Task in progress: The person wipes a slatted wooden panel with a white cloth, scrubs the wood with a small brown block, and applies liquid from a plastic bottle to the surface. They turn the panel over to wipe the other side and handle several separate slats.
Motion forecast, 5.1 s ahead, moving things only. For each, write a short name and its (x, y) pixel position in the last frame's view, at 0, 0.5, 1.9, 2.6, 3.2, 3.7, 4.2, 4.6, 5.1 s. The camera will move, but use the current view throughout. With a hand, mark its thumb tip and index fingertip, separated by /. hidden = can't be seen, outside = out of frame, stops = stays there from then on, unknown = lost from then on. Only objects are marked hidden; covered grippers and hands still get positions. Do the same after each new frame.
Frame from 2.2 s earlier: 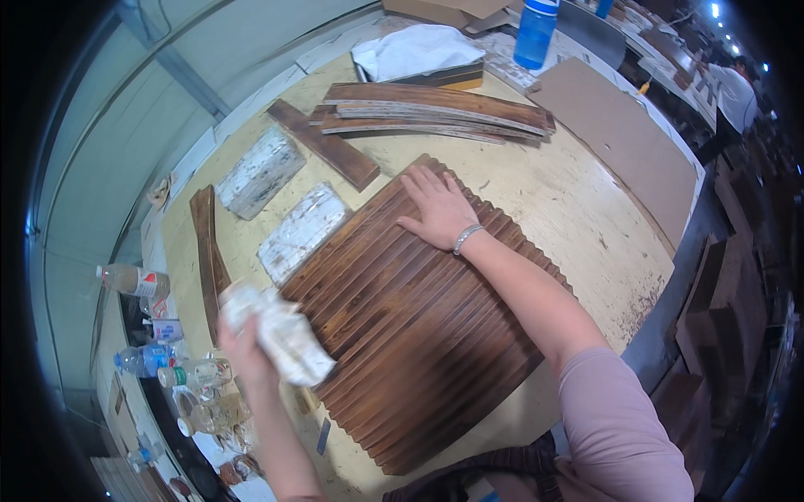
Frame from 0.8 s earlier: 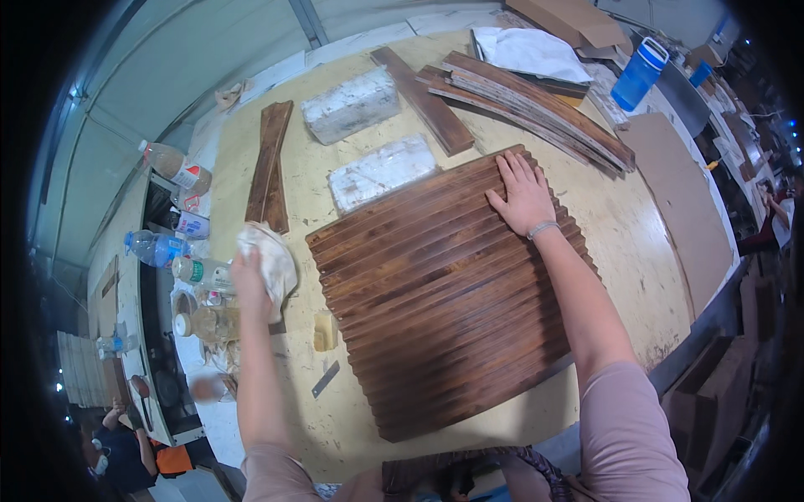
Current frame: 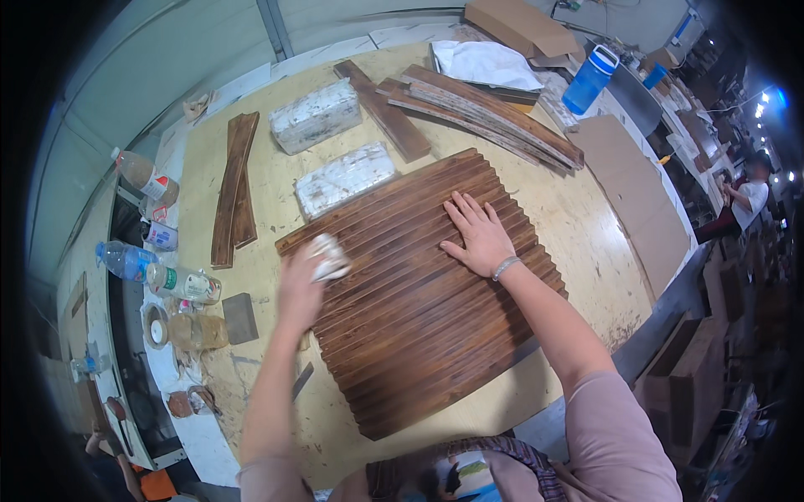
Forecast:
white cloth: (327, 257) (365, 292) (373, 343) (270, 391) (357, 420) (407, 458) stops
left hand: (328, 274)/(329, 253) (353, 313)/(364, 296) (363, 349)/(373, 331) (285, 393)/(280, 376) (345, 424)/(332, 407) (619, 476)/(634, 441) (603, 488)/(627, 446) (600, 491)/(630, 443) outside/(610, 467)
right hand: (443, 244)/(448, 202) (441, 243)/(446, 202) (441, 316)/(442, 273) (433, 329)/(434, 277) (474, 370)/(461, 307) (472, 364)/(461, 303) (471, 369)/(461, 306) (470, 359)/(462, 305) (469, 369)/(459, 306)

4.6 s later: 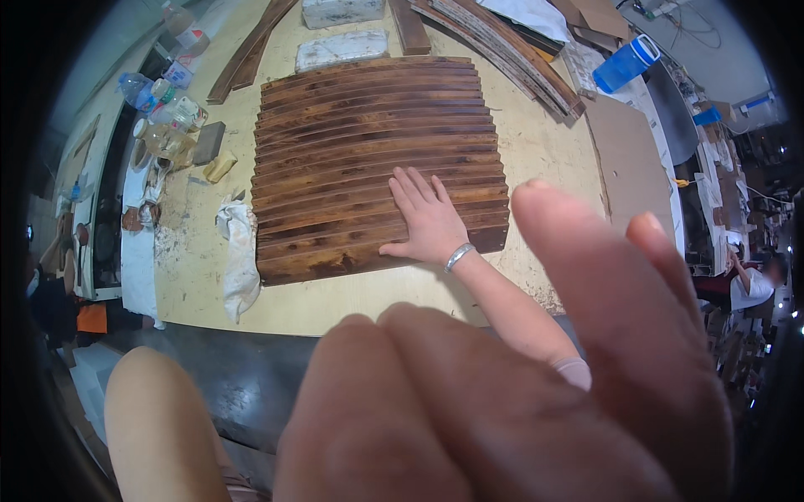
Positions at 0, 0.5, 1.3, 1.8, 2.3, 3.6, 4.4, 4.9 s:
white cloth: (237, 257) (237, 257) (243, 267) (309, 229) (326, 209) (256, 240) (229, 258) (315, 192)
left hand: (405, 415)/(475, 354) (326, 416)/(395, 331) (247, 266)/(237, 241) (271, 265)/(277, 257) (310, 262)/(322, 251) (270, 236)/(268, 233) (259, 227)/(253, 223) (378, 219)/(364, 196)
right hand: (387, 241)/(397, 180) (380, 249)/(393, 178) (386, 242)/(395, 177) (383, 230)/(394, 174) (387, 231)/(398, 174) (499, 195)/(503, 206) (495, 190)/(499, 181) (407, 233)/(402, 167)

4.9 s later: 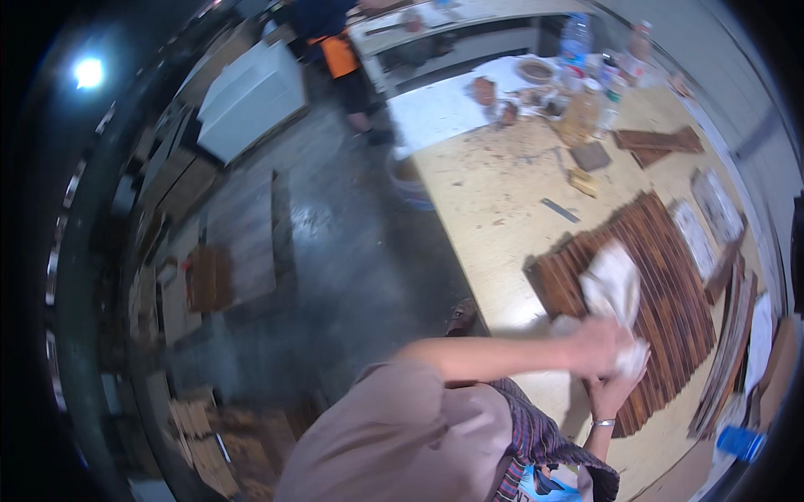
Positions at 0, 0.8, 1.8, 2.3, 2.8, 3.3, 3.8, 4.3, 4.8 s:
white cloth: (612, 295) (559, 229) (572, 209) (628, 252) (557, 181) (559, 199) stops
left hand: (610, 356)/(621, 337) (541, 255)/(553, 248) (559, 243)/(565, 241) (588, 281)/(608, 288) (519, 168)/(537, 155) (545, 302)/(597, 269) (547, 327)/(595, 303) (540, 321)/(589, 299) (644, 218)/(649, 198)
right hand: (590, 371)/(641, 347) (585, 361)/(637, 338) (609, 350)/(647, 342) (607, 352)/(645, 343) (607, 348)/(645, 342) (609, 342)/(644, 340) (611, 375)/(649, 376) (581, 394)/(628, 378) (589, 394)/(624, 388)

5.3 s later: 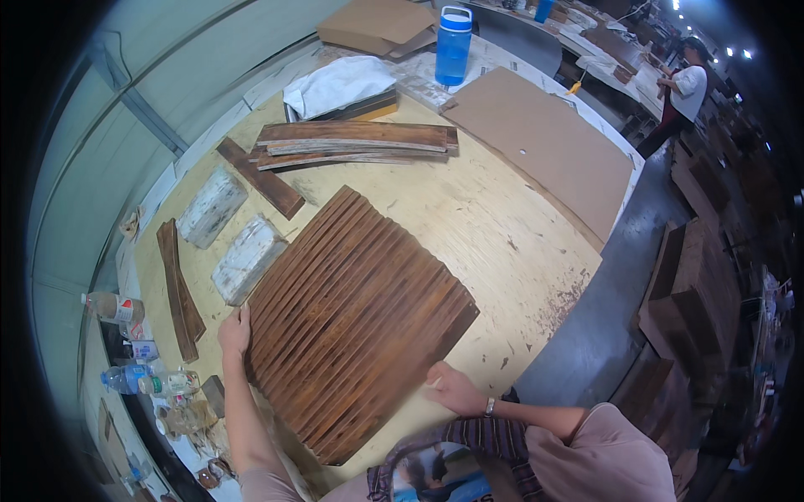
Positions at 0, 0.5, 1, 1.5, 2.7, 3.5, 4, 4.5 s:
panel of brown wooden slats: (352, 324) (369, 330) (376, 337) (376, 340) (378, 358) (353, 332) (352, 332) (341, 325)
left hand: (246, 303)/(243, 315) (280, 341)/(276, 356) (292, 354)/(283, 368) (296, 354)/(286, 366) (436, 411)/(448, 401) (263, 389)/(246, 378) (269, 371)/(235, 351) (233, 345)/(210, 339)
right hand: (421, 391)/(430, 379) (419, 375)/(434, 356) (427, 372)/(442, 350) (428, 368)/(445, 351) (325, 325)/(349, 294) (364, 208)/(358, 193) (360, 209)/(358, 192) (337, 201)/(341, 177)

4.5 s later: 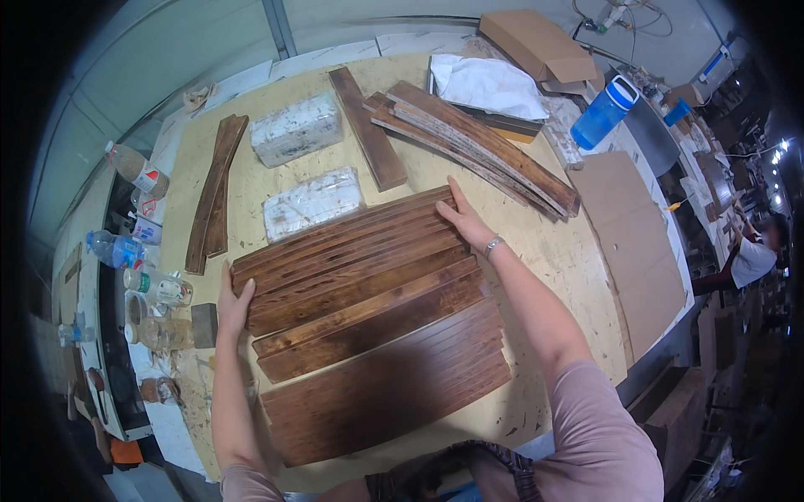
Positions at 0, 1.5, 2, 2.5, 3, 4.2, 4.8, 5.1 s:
panel of brown wooden slats: (371, 320) (371, 323) (369, 312) (369, 317) (366, 312) (359, 305) stops
left hand: (246, 285)/(223, 264) (263, 416)/(251, 390) (263, 361)/(253, 341) (289, 431)/(272, 417) (302, 424)/(264, 408) (203, 405)/(194, 397) (238, 360)/(217, 363) (207, 381)/(215, 369)
right hand: (438, 203)/(448, 179) (482, 311)/(486, 279) (471, 275)/(477, 254) (493, 370)/(510, 329) (494, 363)/(512, 343) (399, 309)/(407, 261) (406, 307)/(412, 260) (397, 310)/(406, 263)

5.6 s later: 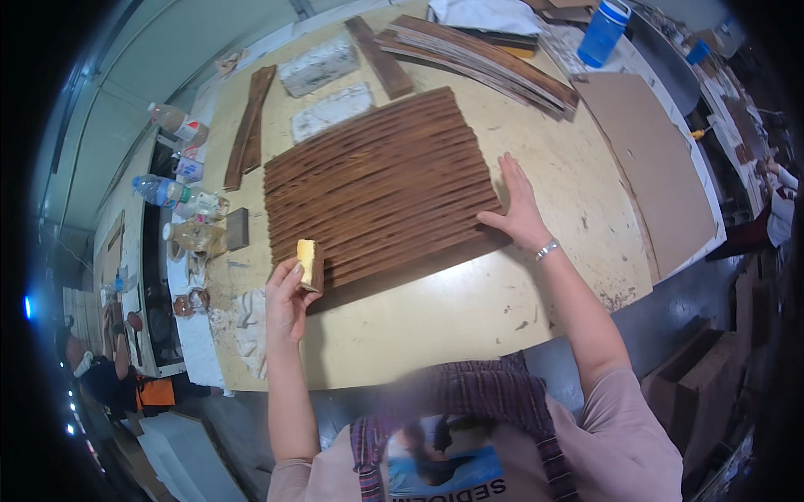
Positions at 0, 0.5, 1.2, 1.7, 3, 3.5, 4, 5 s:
small yellow-brown sanding block: (310, 265) (506, 190) (502, 179) (501, 176) (264, 277) (266, 266) (527, 213) (401, 219)
left hand: (299, 265)/(303, 256) (495, 204)/(484, 175) (478, 197)/(472, 168) (476, 193)/(474, 166) (275, 287)/(258, 271) (270, 279)/(258, 255) (494, 225)/(518, 209) (380, 235)/(385, 206)
right hand: (473, 216)/(497, 158) (475, 253)/(489, 198) (473, 254)/(491, 199) (473, 255)/(490, 200) (479, 251)/(495, 196) (480, 253)/(495, 197) (485, 250)/(497, 217) (485, 247)/(498, 212)

